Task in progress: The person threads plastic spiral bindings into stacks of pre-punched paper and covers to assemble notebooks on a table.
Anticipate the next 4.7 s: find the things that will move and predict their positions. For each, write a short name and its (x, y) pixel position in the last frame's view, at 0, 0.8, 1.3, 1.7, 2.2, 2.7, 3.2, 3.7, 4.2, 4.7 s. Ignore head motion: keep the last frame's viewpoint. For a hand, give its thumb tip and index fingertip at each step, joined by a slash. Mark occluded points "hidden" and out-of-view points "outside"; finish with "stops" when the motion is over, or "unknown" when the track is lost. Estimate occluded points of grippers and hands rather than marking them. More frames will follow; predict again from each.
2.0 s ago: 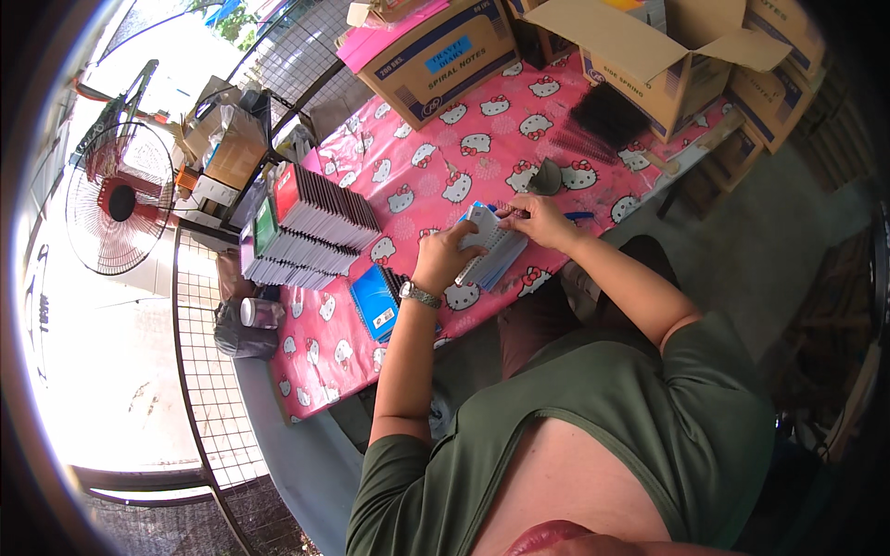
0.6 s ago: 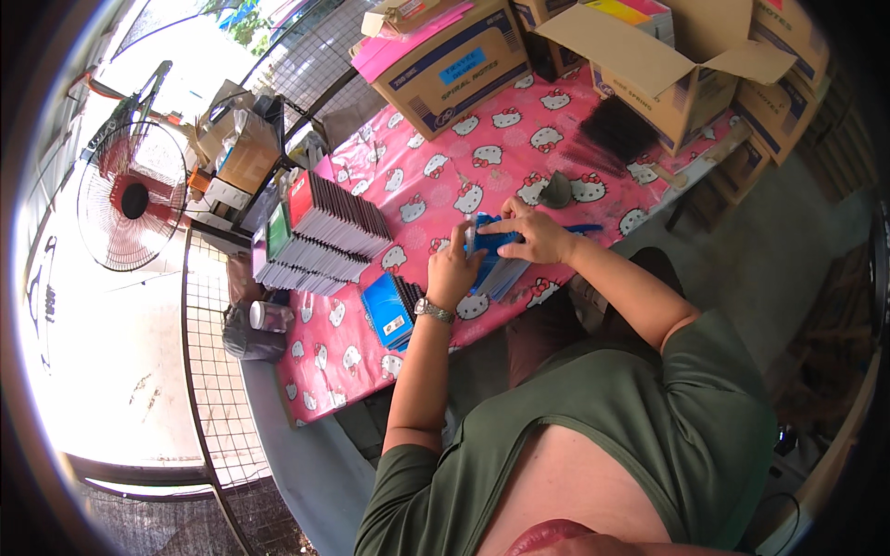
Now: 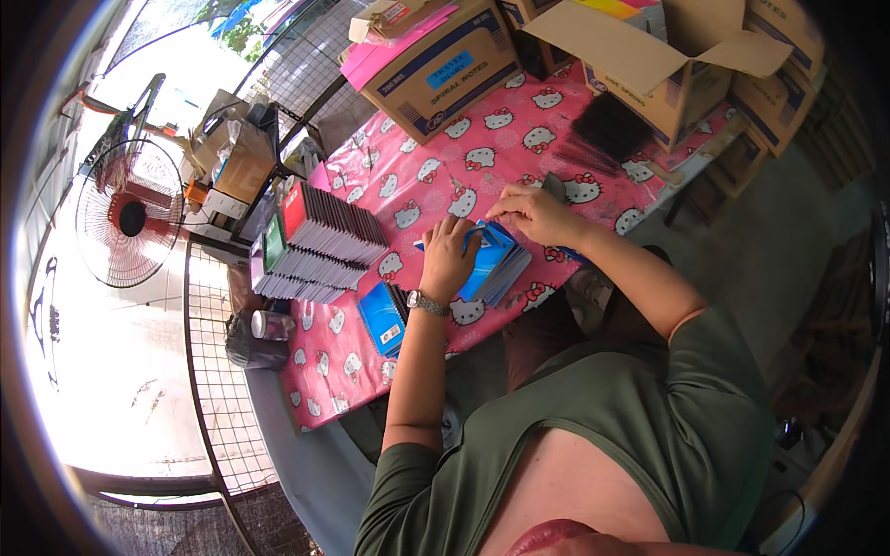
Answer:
dark green rubber pad: (553, 188) (553, 188) (500, 231) (491, 226) (477, 222) (544, 193) (551, 189) stops
blue-handled pliers: (573, 254) (573, 254) (573, 254) (573, 254) (573, 254) (573, 254) (479, 265) (479, 283) (571, 244) (571, 244)
blue notebook: (466, 245) (462, 252) (476, 252) (477, 253) (476, 246) (470, 231) (475, 225) (457, 240) (379, 318) (379, 318)
blue notebook: hidden hidden hidden hidden hidden (462, 264) (462, 264) (462, 264) (462, 264) (477, 245)
black spiral coil: (487, 225) (488, 243) (504, 249) (495, 241) (489, 234) (463, 217) (470, 212) (463, 218) (396, 313) (396, 313)
left hand: (476, 235)/(472, 226) (481, 246)/(479, 233) (484, 250)/(473, 237) (464, 250)/(458, 234) (463, 245)/(454, 232) (444, 243)/(441, 236) (454, 252)/(446, 242) (442, 267)/(435, 253) (375, 342)/(362, 337) (488, 275)/(485, 261)
right hand: (502, 219)/(488, 215) (492, 223)/(488, 210) (518, 223)/(487, 220) (508, 224)/(481, 224) (489, 216)/(467, 216) (551, 217)/(555, 186) (494, 275)/(482, 241) (488, 284)/(477, 271) (571, 207)/(572, 191) (589, 152)/(584, 145)

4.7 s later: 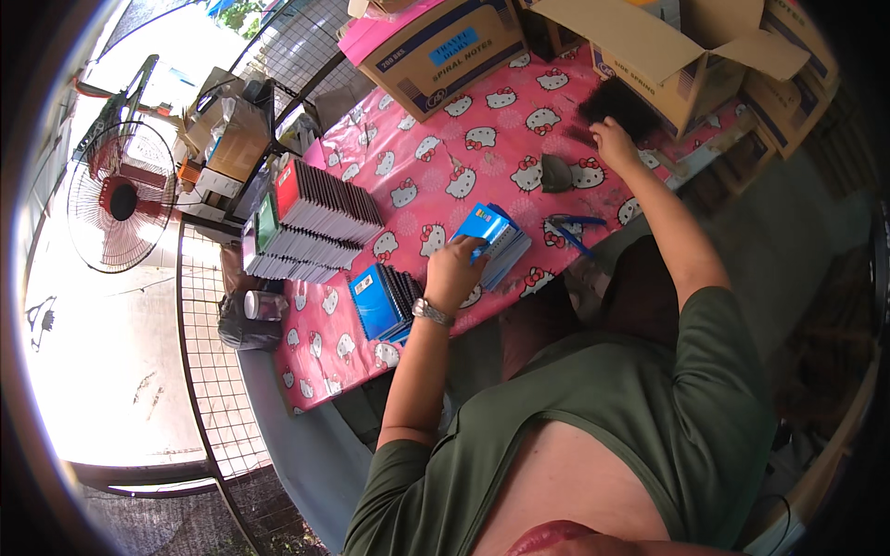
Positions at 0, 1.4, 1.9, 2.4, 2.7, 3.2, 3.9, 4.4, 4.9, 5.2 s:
dark green rubber pad: (556, 174) (556, 174) (556, 174) (556, 174) (556, 174) (551, 183) (483, 205) (464, 200) (555, 169) (555, 169)
blue-handled pliers: (572, 231) (572, 231) (572, 231) (572, 231) (572, 231) (572, 231) (572, 231) (572, 231) (572, 231) (527, 231)
blue notebook: (480, 231) (479, 237) (471, 234) (468, 235) (473, 235) (479, 233) (482, 234) (476, 232) (478, 210) (478, 210)
black spiral coil: (584, 138) (516, 198) (502, 211) (496, 216) (500, 224) (500, 233) (503, 218) (491, 220) (472, 194) (471, 194)
left hand: (487, 258)/(484, 244) (457, 229)/(457, 213) (481, 227)/(479, 215) (480, 229)/(479, 217) (484, 224)/(479, 207) (478, 226)/(477, 214) (464, 228)/(457, 215) (463, 229)/(454, 216) (446, 224)/(444, 218) (450, 230)/(445, 223)
right hand: (595, 137)/(590, 129) (510, 200)/(501, 193) (506, 207)/(495, 202) (505, 214)/(491, 215) (495, 213)/(490, 192) (547, 188)/(542, 174) (494, 205)/(491, 203) (477, 193)/(468, 203) (556, 212)/(561, 177) (525, 248)/(523, 216)

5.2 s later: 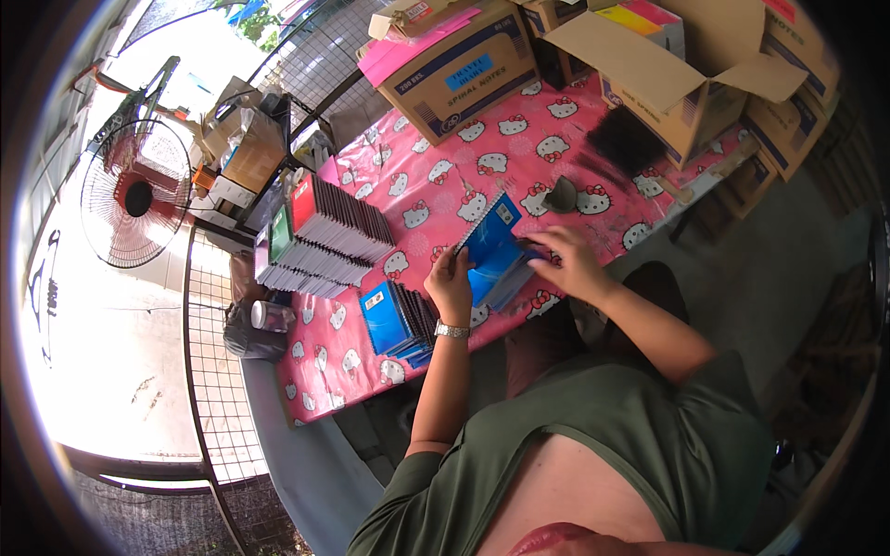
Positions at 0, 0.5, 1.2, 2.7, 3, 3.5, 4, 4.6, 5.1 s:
blue-handled pliers: (537, 252) (502, 277) (599, 256) stops
blue notebook: (489, 232) (479, 241) (385, 314) stops
blue notebook: (489, 266) (489, 266) (503, 248) (497, 256) (481, 254) (487, 253) stops
black spiral coil: (483, 217) (489, 226) (404, 305) hidden hidden hidden hidden hidden hidden
black spiral coil: hidden hidden (593, 164) hidden (503, 225) (511, 233) (514, 234) (514, 234) (511, 243)
left hand: (461, 251)/(457, 245) (458, 262)/(455, 251) (496, 272)/(482, 263) (478, 254)/(478, 240) (477, 244)/(477, 234) (494, 246)/(491, 237) stops
right hand: (533, 270)/(532, 239) (499, 275)/(494, 264) (598, 173)/(602, 166) (507, 238)/(506, 233) (515, 226)/(499, 220) (531, 227)/(507, 226) (537, 226)/(510, 227) (533, 236)/(512, 234) (525, 235)/(511, 224)

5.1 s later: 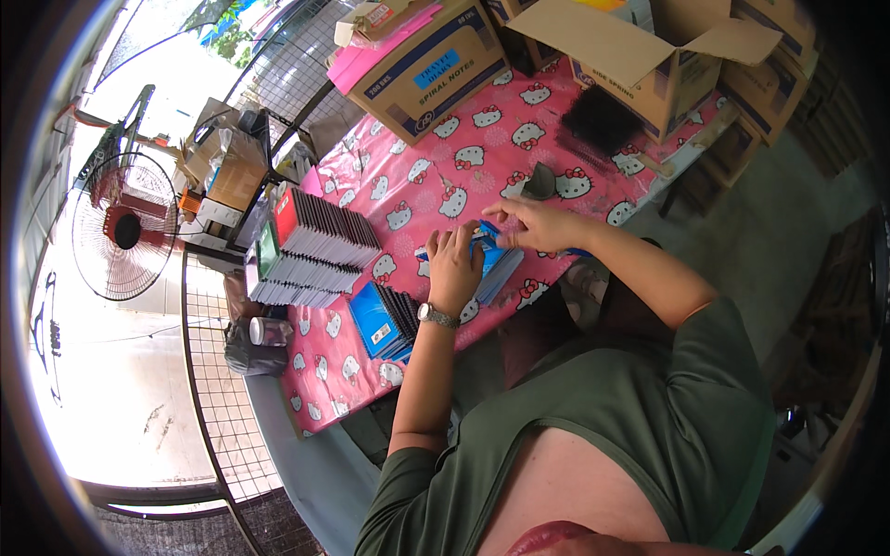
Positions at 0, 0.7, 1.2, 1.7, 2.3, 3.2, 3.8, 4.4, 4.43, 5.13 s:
dark green rubber pad: (540, 182) (504, 194) (497, 212) (480, 223) (551, 188) stops
blue-handled pliers: (576, 253) (576, 253) (576, 253) (576, 253) (552, 242) (486, 271) (567, 241) stops
blue notebook: (466, 249) (459, 257) (476, 251) (474, 250) (477, 230) (461, 242) (370, 311) (372, 319) stops
blue notebook: hidden hidden hidden hidden (463, 262) (463, 262) (463, 262) (469, 252) (468, 250) (481, 252)
black spiral coil: (491, 235) (483, 250) (501, 231) (485, 237) (472, 216) (471, 217) (390, 309) hidden hidden hidden
black spiral coil: hidden hidden hidden hidden hidden hidden (577, 143) (525, 155) (513, 175) (485, 233)
left hand: (480, 242)/(476, 228) (468, 253)/(460, 241) (462, 249)/(454, 235) (458, 248)/(453, 237) (448, 242)/(445, 235) (447, 261)/(442, 250) (396, 313)/(385, 306) (460, 252)/(459, 240) (457, 250)/(455, 237) (472, 245)/(466, 239)
right hand: (504, 226)/(490, 216) (514, 204)/(500, 191) (512, 227)/(481, 219) (498, 225)/(470, 219) (561, 236)/(560, 208) (495, 272)/(485, 258) (568, 158)/(574, 145) (534, 163)/(523, 157) (522, 175)/(511, 169) (499, 234)/(486, 230)

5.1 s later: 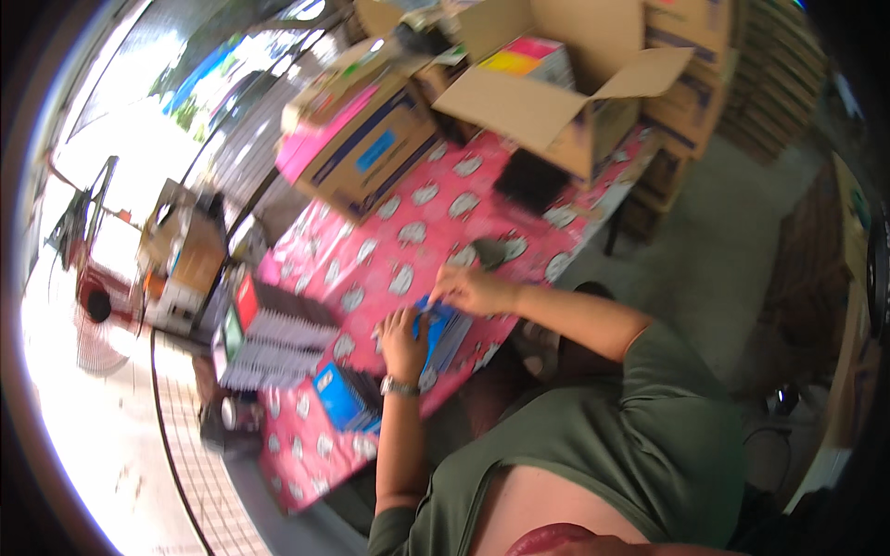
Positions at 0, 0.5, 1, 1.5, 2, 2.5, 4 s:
dark green rubber pad: (488, 253) (488, 253) (481, 253) (434, 302) (445, 292) (427, 302) (487, 255)
blue-handled pliers: (512, 300) (512, 300) (512, 300) (512, 300) (512, 300) (512, 300) (428, 327)
blue notebook: (424, 324) (435, 321) (440, 322) (441, 322) (428, 325) (427, 322) (416, 301)
black spiral coil: (432, 304) (438, 298) (437, 307) (441, 311) (440, 310) (437, 308) (419, 278)
left hand: (423, 316)/(417, 312) (439, 310)/(432, 295) (433, 309)/(427, 302) (434, 320)/(421, 312) (437, 320)/(420, 311) (418, 317)/(406, 308) (407, 325)/(404, 318)
right hand: (446, 303)/(434, 301) (445, 293)/(429, 277) (481, 278)/(470, 264) (442, 304)/(438, 303) (447, 291)/(426, 299) (440, 300)/(425, 297) (425, 331)/(416, 319)

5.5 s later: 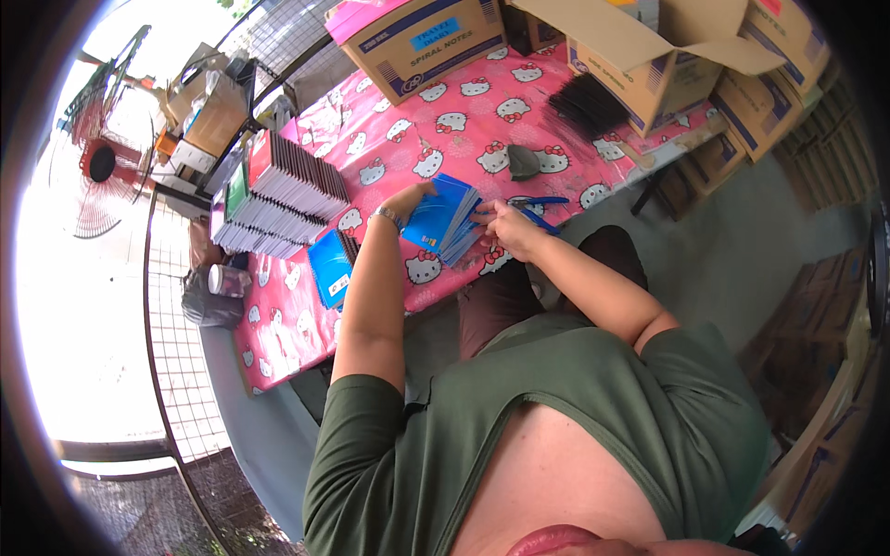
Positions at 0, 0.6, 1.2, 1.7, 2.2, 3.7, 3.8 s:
black spiral coil: hidden hidden hidden hidden (547, 120) (472, 187) (481, 189)
left hand: (437, 190)/(440, 200) (427, 189)/(431, 189) (404, 199)/(406, 200) (417, 225)/(422, 227) (464, 235)/(463, 221) (463, 206)/(460, 191) (466, 209)/(464, 190)
right hand: (489, 231)/(476, 211) (484, 227)/(469, 221) (481, 229)/(472, 224) (451, 198)/(463, 187) (533, 125)/(543, 125) (479, 193)/(470, 184) (481, 186)/(477, 175)

